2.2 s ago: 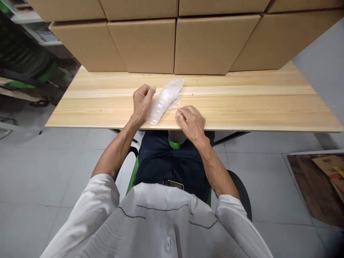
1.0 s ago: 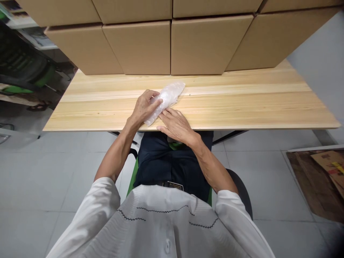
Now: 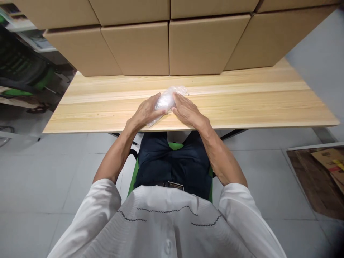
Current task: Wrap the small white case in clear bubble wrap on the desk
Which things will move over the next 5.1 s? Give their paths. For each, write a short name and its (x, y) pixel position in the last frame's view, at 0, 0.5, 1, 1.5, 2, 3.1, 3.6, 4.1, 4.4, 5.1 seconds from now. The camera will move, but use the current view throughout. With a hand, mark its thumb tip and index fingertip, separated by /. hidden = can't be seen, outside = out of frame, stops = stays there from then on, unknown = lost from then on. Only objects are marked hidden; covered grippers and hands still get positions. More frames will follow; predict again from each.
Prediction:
clear bubble wrap sheet: (166, 102) (166, 102) (165, 103) (165, 103) (175, 98) (153, 99) (160, 97) (153, 101) (154, 100) (152, 96)
left hand: (165, 112)/(161, 94) (166, 114)/(161, 94) (148, 91)/(148, 83) (149, 90)/(148, 88) (177, 106)/(175, 95) (142, 88)/(141, 84) (156, 100)/(155, 90) (131, 91)/(131, 87) (145, 94)/(141, 79) (127, 91)/(124, 81)
right hand: (172, 109)/(171, 94) (173, 110)/(173, 96) (182, 94)/(179, 87) (191, 90)/(186, 85) (179, 105)/(176, 97) (178, 106)/(173, 101) (175, 108)/(171, 109) (178, 105)/(177, 110) (180, 104)/(178, 106) (180, 110)/(177, 112)

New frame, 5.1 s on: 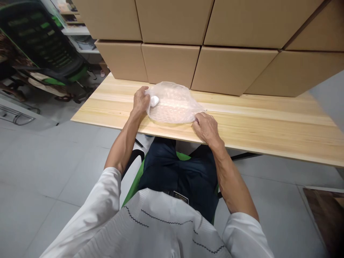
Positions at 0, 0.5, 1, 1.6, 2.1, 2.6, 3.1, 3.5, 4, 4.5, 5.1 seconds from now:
left hand: (149, 96)/(149, 87) (147, 86)/(148, 81) (144, 102)/(146, 98) (158, 107)/(161, 99) (154, 103)/(155, 100) (158, 104)/(158, 101) (165, 105)/(160, 99) (197, 106)/(189, 108) (203, 112)/(195, 109) (197, 111)/(192, 114) (190, 111)/(190, 114)
right hand: (196, 122)/(192, 123) (199, 120)/(196, 121) (200, 120)/(197, 120) (198, 122)/(194, 118) (187, 126)/(188, 127) (199, 111)/(200, 105) (211, 97)/(215, 109) (212, 93)/(211, 108) (199, 103)/(199, 110) (202, 98)/(204, 108) (198, 107)/(201, 110)

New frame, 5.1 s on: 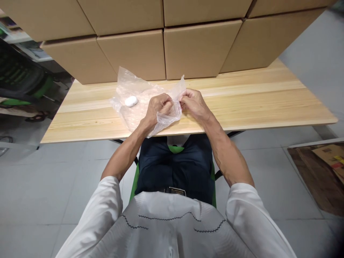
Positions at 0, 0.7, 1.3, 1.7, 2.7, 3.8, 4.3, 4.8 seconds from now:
clear bubble wrap sheet: (146, 101) (146, 102) (147, 103) (158, 106) (161, 107) (168, 109) (166, 107) (174, 107)
small white case: (131, 101) (131, 101) (131, 101) (131, 101) (131, 101) (131, 101) (138, 104) (150, 113)
left hand: (169, 104)/(170, 107) (176, 102)/(170, 107) (174, 99)/(171, 105) (169, 107)/(172, 101) (142, 117)/(132, 106) (140, 121)/(136, 111) (144, 109)/(142, 106) (149, 118)/(150, 111)
right hand: (175, 99)/(180, 100) (175, 103)/(178, 105) (181, 97)/(183, 99) (189, 101)/(188, 94) unknown

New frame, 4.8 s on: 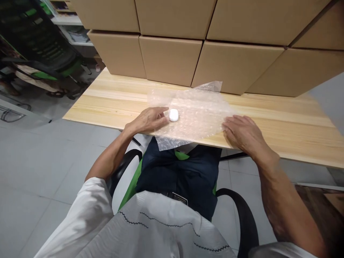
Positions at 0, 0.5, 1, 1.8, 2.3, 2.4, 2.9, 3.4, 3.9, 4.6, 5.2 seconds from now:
clear bubble wrap sheet: (192, 114) (200, 113) (200, 113) (201, 112) (201, 108) (202, 108) (195, 109) (194, 111) (198, 110) (201, 112) (202, 111)
small white case: (174, 115) (183, 114) (173, 114) (177, 114) hidden hidden hidden hidden (186, 132) (190, 131) (192, 132)
left hand: (168, 119)/(169, 112) (163, 124)/(168, 115) (164, 132)/(171, 123) (162, 120)/(168, 121) (177, 119)/(178, 122) (175, 117)/(178, 120) (179, 121)/(177, 125) (183, 121)/(181, 124) (186, 122)/(189, 124) (179, 134)/(186, 128) (177, 130)/(184, 129)
right hand: (224, 128)/(219, 126) (182, 118)/(180, 110) (174, 119)/(171, 114) (176, 117)/(169, 113) (182, 120)/(174, 109) (185, 119)/(179, 108) (196, 136)/(195, 138) (208, 139)/(203, 133) (184, 135)/(181, 130) (186, 135)/(186, 127) (187, 135)/(190, 132)

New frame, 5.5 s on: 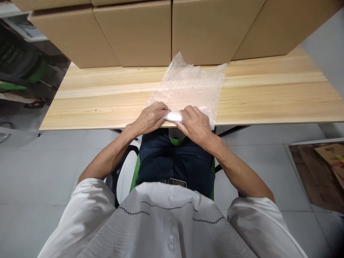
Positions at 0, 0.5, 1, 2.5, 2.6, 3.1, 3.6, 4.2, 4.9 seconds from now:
small white case: (174, 116) (175, 115) (175, 114) (178, 107) (178, 107) (180, 110) (178, 109) (185, 110) (185, 110)
left hand: (167, 117)/(170, 118) (171, 122)/(174, 110) (172, 117)/(171, 116) (159, 102)/(158, 106) (159, 102)/(157, 106) (158, 106)/(155, 110) (154, 103)/(151, 98) (183, 116)/(186, 105) (182, 116)/(186, 105)
right hand: (177, 121)/(179, 117) (179, 122)/(180, 116) (180, 118)/(182, 115) (193, 107)/(192, 107) (193, 108)/(193, 107) (197, 108)/(196, 109) (198, 109)/(197, 109) (199, 109)/(198, 108) (220, 108)/(212, 104)

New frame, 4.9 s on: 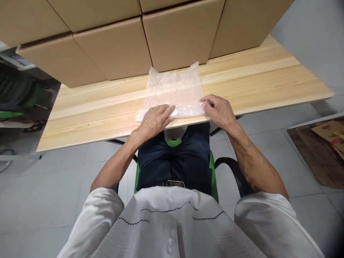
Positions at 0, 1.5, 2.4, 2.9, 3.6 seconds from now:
clear bubble wrap sheet: (174, 92) (176, 91) (181, 89) (176, 89) (180, 88)
left hand: (171, 118)/(174, 107) (172, 119)/(175, 108) (177, 117)/(174, 112) (177, 111)/(174, 114) (176, 113)/(176, 110)
right hand: (206, 105)/(199, 102) (183, 114)/(183, 116) (177, 115)/(183, 115) (178, 113)/(182, 109) (179, 106)/(180, 106)

